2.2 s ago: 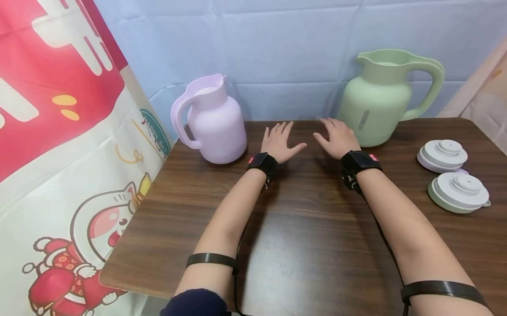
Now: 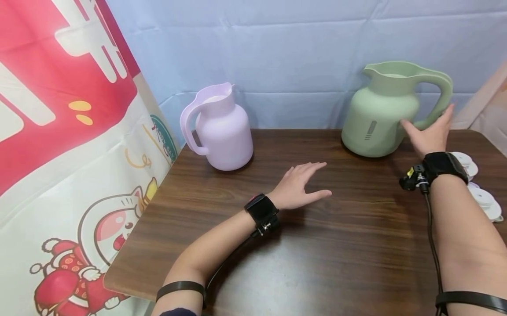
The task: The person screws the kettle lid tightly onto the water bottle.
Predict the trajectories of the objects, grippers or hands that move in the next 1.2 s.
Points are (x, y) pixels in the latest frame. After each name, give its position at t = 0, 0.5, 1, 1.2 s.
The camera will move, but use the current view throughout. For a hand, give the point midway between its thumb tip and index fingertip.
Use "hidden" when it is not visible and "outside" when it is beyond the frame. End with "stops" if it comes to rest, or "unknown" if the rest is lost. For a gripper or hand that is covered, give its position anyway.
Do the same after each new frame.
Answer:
right hand: (437, 111) (429, 113) (424, 118) (420, 118)

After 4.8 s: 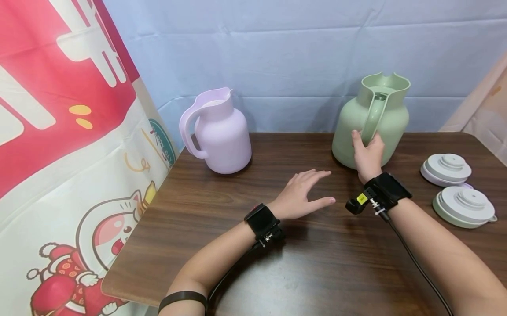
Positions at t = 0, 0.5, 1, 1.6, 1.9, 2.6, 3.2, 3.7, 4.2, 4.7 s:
green thermos kettle: (372, 122) (369, 126) (367, 130) (365, 135) (364, 137) (361, 142) (357, 147) (356, 151) (354, 156) (352, 161)
right hand: (361, 134) (360, 138) (358, 145) (356, 152) (355, 155) (353, 160) (351, 169) (352, 177) (350, 184) (347, 189)

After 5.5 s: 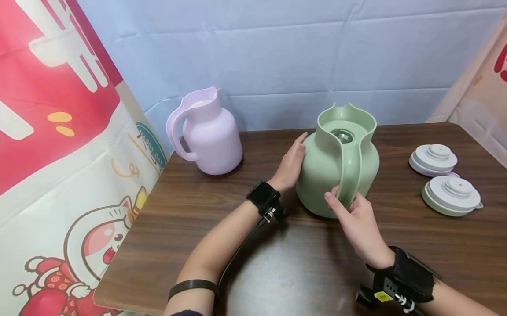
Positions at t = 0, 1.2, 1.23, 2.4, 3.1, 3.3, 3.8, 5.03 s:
green thermos kettle: (337, 162) (333, 171) (332, 171) (325, 175) (324, 177) (323, 177) (322, 178) (315, 180)
left hand: (310, 138) (308, 141) (308, 142) (299, 147) (298, 150) (296, 152) (296, 154) (293, 159)
right hand: (334, 196) (335, 210) (335, 210) (350, 211) (359, 207) (363, 206) (366, 203) (370, 188)

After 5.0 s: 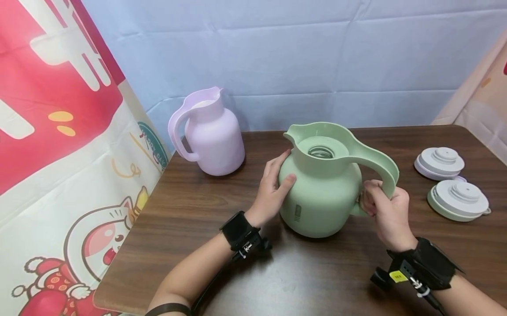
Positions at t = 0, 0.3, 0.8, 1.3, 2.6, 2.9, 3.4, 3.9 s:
green thermos kettle: (319, 183) (318, 184) (316, 185) (315, 189) (313, 197) stops
left hand: (297, 161) (296, 164) (294, 166) (293, 170) (291, 180) (292, 184) stops
right hand: (376, 192) (375, 190) (375, 189) (374, 190) (374, 194) (369, 187) (419, 153) (446, 148)

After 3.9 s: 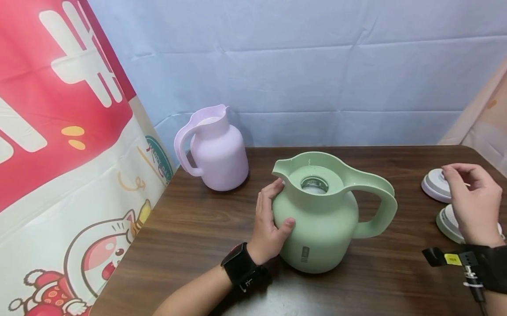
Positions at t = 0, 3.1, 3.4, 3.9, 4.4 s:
green and white kettle lid: (455, 225) (472, 199) (472, 196) (471, 186) (468, 181)
right hand: (453, 168) (482, 192) (483, 188) (480, 180) (476, 171)

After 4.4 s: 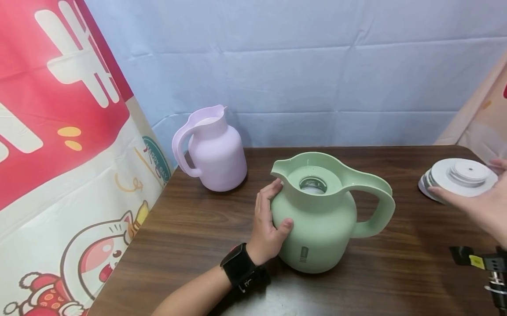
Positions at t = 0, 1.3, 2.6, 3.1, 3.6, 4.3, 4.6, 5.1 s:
green and white kettle lid: (463, 180) (462, 153) (409, 151) (396, 150) (385, 149) (367, 156) (355, 157) (339, 158)
right hand: (471, 170) (475, 147) (420, 148) (414, 152) (393, 149) (366, 155) (362, 162) (339, 164)

